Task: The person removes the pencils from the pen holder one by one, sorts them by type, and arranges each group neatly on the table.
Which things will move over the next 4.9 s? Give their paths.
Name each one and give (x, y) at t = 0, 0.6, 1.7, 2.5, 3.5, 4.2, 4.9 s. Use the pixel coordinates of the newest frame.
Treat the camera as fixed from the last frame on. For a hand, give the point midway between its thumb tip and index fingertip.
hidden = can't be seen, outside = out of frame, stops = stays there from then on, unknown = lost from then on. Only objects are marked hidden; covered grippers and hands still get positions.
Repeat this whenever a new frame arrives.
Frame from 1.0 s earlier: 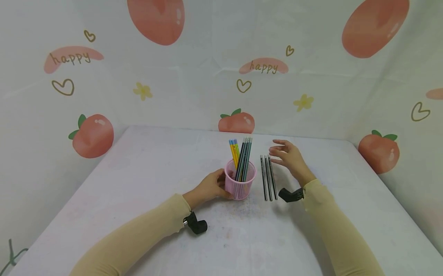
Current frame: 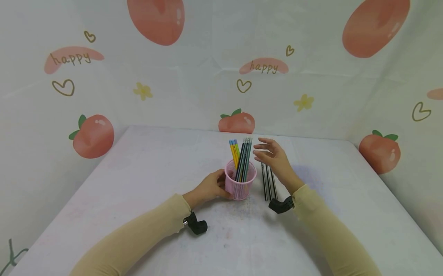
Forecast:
teal pencil: (247, 165) (247, 165) (248, 164) (256, 156) (280, 140) (282, 148) (282, 162)
right hand: (255, 146) (248, 155) (247, 157) (257, 148) (285, 130) (284, 135) (282, 148)

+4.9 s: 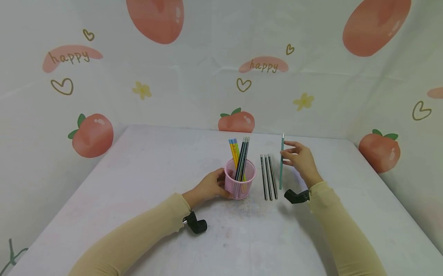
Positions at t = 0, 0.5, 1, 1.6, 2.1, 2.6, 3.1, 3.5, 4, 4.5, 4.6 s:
teal pencil: (282, 161) (282, 169) (280, 174) (279, 176) (278, 176) (278, 176) (279, 176) (278, 176) (279, 181) stops
right hand: (282, 147) (280, 156) (277, 161) (275, 165) (275, 165) (275, 166) (275, 165) (275, 165) (275, 161) (271, 152) (269, 150)

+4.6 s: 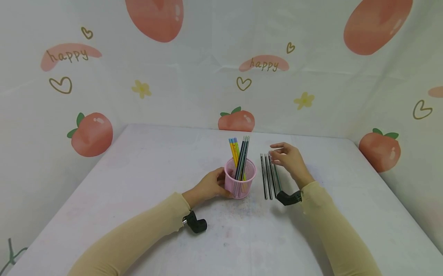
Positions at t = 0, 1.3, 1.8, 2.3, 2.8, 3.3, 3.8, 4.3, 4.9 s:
right hand: (269, 150) (248, 149) (248, 148) (246, 147) (245, 151) (236, 156) (242, 154) (257, 148) (259, 153)

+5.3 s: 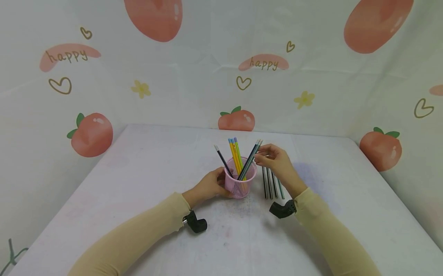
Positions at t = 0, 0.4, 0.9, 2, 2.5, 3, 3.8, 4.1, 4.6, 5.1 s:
teal pencil: (248, 165) (248, 165) (252, 161) (276, 141) (293, 138) (295, 147) (288, 160) (288, 164) (285, 172) (283, 175)
right hand: (254, 154) (252, 156) (255, 151) (284, 130) (301, 126) (301, 132) (290, 143) (288, 147) (283, 155) (280, 160)

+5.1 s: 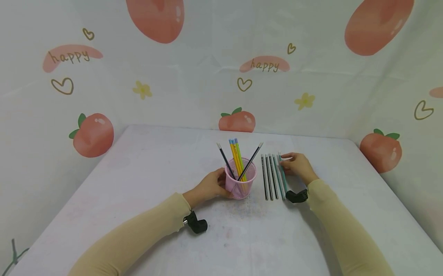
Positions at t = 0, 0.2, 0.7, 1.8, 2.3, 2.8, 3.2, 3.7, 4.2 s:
right hand: (280, 161) (280, 162) (279, 162) (279, 162) (279, 162) (280, 159) (279, 146) (269, 140) (260, 145)

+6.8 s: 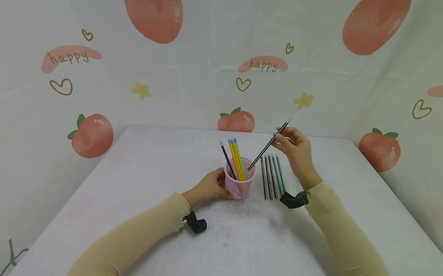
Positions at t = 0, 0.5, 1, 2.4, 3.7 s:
dark pencil with white eraser: (270, 144) (287, 137) (292, 148) (289, 172) (287, 177)
right hand: (277, 134) (292, 123) (297, 129) (286, 158) (283, 163)

